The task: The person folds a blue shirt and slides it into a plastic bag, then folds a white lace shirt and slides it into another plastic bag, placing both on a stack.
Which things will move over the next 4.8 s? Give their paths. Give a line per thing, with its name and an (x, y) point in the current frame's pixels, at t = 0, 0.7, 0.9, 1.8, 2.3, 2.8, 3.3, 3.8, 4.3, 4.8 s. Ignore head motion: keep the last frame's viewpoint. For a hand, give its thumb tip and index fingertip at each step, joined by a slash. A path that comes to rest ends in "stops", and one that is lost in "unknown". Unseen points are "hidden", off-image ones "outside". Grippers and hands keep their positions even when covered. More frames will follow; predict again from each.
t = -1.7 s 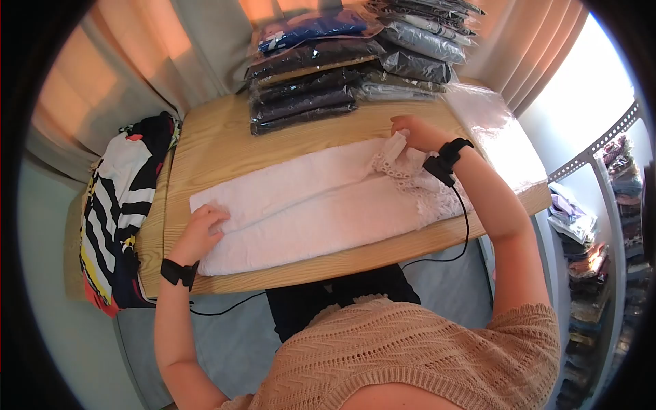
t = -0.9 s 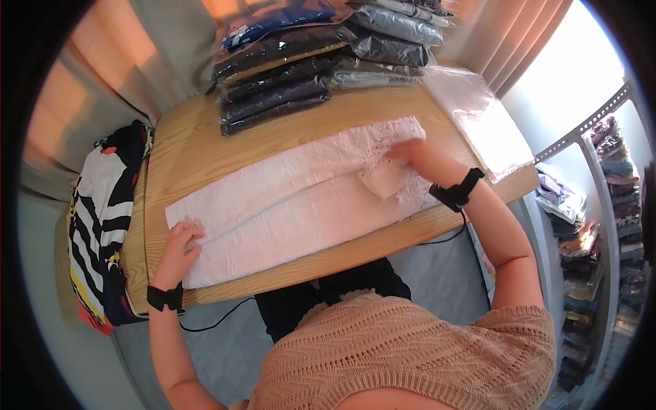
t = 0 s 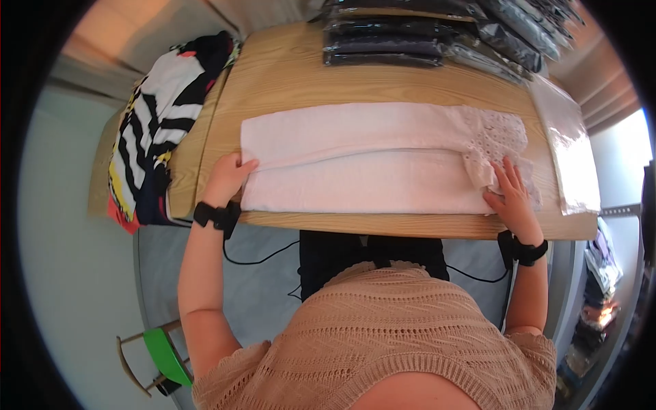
white lace shirt: (381, 157) (380, 157) (381, 157) (392, 163) (384, 160) (381, 161) (442, 158) (439, 160) (444, 163) (469, 159)
left hand: (256, 163)/(243, 168) (248, 159)/(250, 149) (236, 143)/(237, 134) (241, 170)/(251, 154) (262, 166)/(246, 164) (242, 141)/(259, 137) (427, 134)/(417, 105) (328, 146)/(318, 136) (360, 147)/(364, 134) (497, 107)/(489, 113)

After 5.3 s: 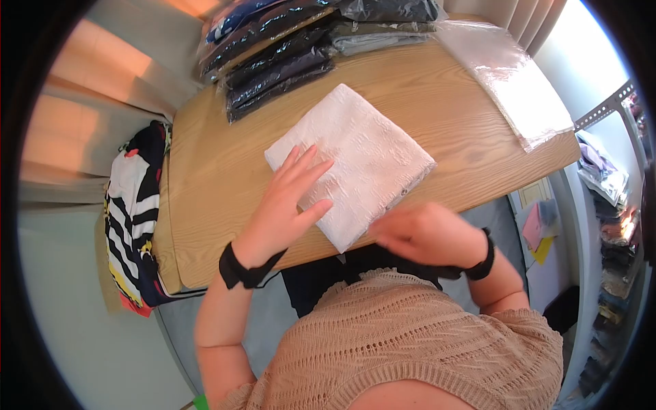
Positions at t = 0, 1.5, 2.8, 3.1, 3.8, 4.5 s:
white lace shirt: (352, 164) (340, 125) (302, 136) (302, 136) (330, 129) (317, 70)
clear plastic bag: (506, 82) (519, 80) (186, 203) (187, 204) (195, 213) (192, 211)
left hand: (327, 204)/(330, 163) (342, 154)/(326, 107) (188, 262)/(177, 244) (190, 261)/(181, 246) (177, 287)/(169, 277) (193, 274)/(187, 257)
right hand: (390, 253)/(377, 239) (513, 107)/(518, 110) (360, 216)/(354, 214) (361, 174)/(352, 166) (335, 106)/(345, 102) (381, 100)/(353, 73)

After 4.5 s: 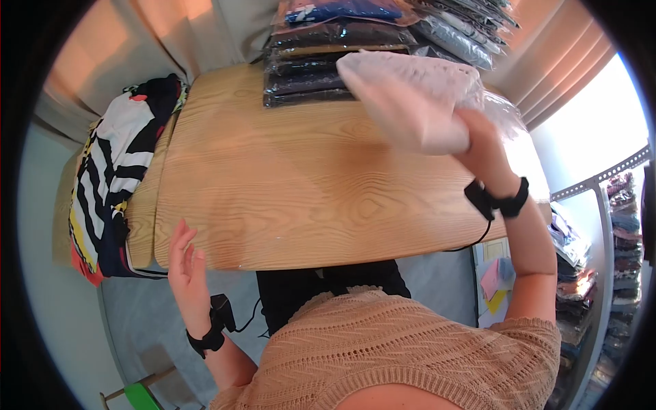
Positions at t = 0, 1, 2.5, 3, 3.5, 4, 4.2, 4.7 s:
white lace shirt: (412, 99) (414, 192) (405, 210) (389, 200) (366, 208) (292, 249) (282, 213) (262, 208)
clear plastic bag: (220, 179) (284, 195) (236, 195) (211, 195) (208, 194) (207, 191) (202, 190) (206, 203)
left hand: (198, 251)/(194, 230) (393, 241)/(421, 223) (275, 261)/(273, 229) (255, 258)/(245, 234) (239, 255)/(232, 226) (234, 251)/(231, 210) (232, 253)/(228, 213) (228, 255)/(228, 217)
right hand: (450, 143)/(443, 117) (450, 213)/(454, 201) (439, 212)/(424, 204) (436, 198)/(418, 187) (417, 202)/(398, 189) (328, 227)/(316, 220) (315, 193)/(303, 202) (293, 198)/(282, 199)

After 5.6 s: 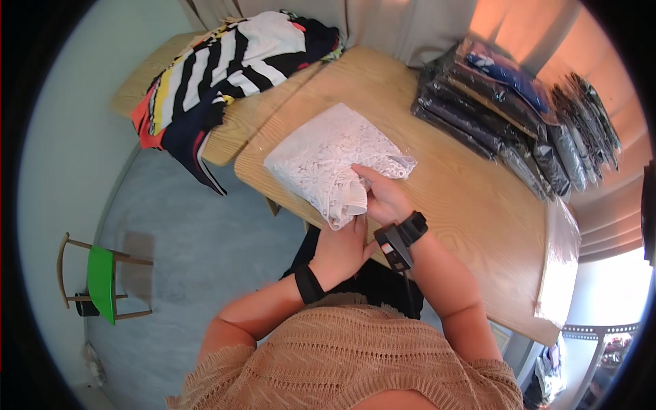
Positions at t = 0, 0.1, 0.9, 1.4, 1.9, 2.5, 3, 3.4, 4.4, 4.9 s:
white lace shirt: (336, 161) (326, 147) (310, 111) (306, 115) (319, 119) (386, 173) (385, 173) (386, 176) (376, 182) (374, 179)
clear plastic bag: (326, 154) (320, 143) (309, 134) (315, 150) (326, 157) (379, 217) (378, 215) (389, 182) (382, 185) (377, 182)
left hand: (374, 244)/(362, 208) (372, 241)/(365, 210) (359, 260)/(359, 231) (241, 205)/(241, 211) (285, 154)/(278, 165) (294, 201)/(302, 184) (305, 236)/(320, 222) (303, 199)/(311, 206) (305, 190)/(306, 210) (357, 201)/(369, 168)
right hand: (355, 165)/(341, 164) (342, 153)/(329, 153) (318, 117)/(311, 114) (387, 202)/(381, 210) (392, 145)/(397, 160) (467, 246)/(463, 232) (446, 252)/(435, 238) (455, 231)/(441, 233) (380, 217)/(382, 192) (383, 208)/(385, 182)

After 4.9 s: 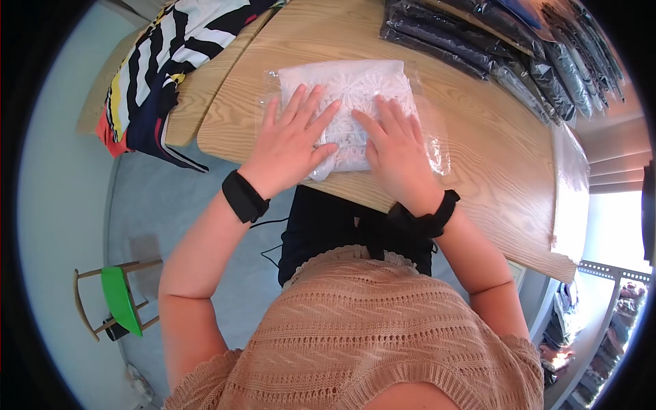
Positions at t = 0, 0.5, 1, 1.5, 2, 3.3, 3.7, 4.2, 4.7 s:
white lace shirt: (346, 115) (346, 116) (346, 113) (345, 110) (338, 107) (347, 109) (348, 109) (355, 105) (383, 151)
clear plastic bag: (351, 118) (350, 118) (350, 115) (348, 111) (339, 110) (350, 111) (352, 112) (358, 108) (384, 153)
left hand: (331, 145)/(337, 104) (330, 151)/(333, 113) (331, 151)/(331, 113) (314, 134)/(333, 87) (331, 145)/(333, 100) (271, 128)/(276, 102) (283, 190)/(291, 159) (251, 128)/(261, 125) (309, 69)/(312, 84)
right hand: (363, 146)/(359, 116) (367, 145)/(362, 116) (367, 146)/(362, 115) (377, 136)/(361, 107) (367, 135)/(348, 107) (404, 159)/(403, 135) (424, 163)/(414, 127) (449, 135)/(441, 128) (474, 117)/(464, 123)

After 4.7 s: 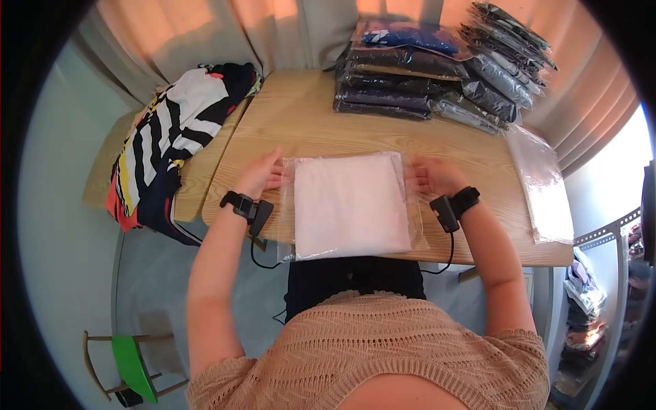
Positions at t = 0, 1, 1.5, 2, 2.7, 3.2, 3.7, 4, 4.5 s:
white lace shirt: (351, 205) (351, 203) (349, 203) (349, 200) (354, 198) (360, 198) (362, 195) (361, 198) (356, 195)
clear plastic bag: (351, 206) (351, 204) (349, 204) (350, 201) (354, 199) (360, 199) (363, 196) (362, 199) (356, 196)
left hand: (280, 151)/(285, 163) (279, 153)/(282, 165) (283, 153)/(286, 157) (281, 154)/(285, 158) (284, 154)/(287, 159) (305, 179)/(290, 159) (308, 243)/(347, 222) (304, 243)/(348, 225) (271, 175)/(272, 174)
right hand: (417, 155)/(411, 163) (410, 173)/(409, 179) (411, 171)/(409, 177) (412, 172)/(413, 180) (414, 176)/(414, 188) (419, 173)/(420, 186) (447, 196)/(445, 193) (393, 284)/(382, 274) (385, 225)/(366, 238)

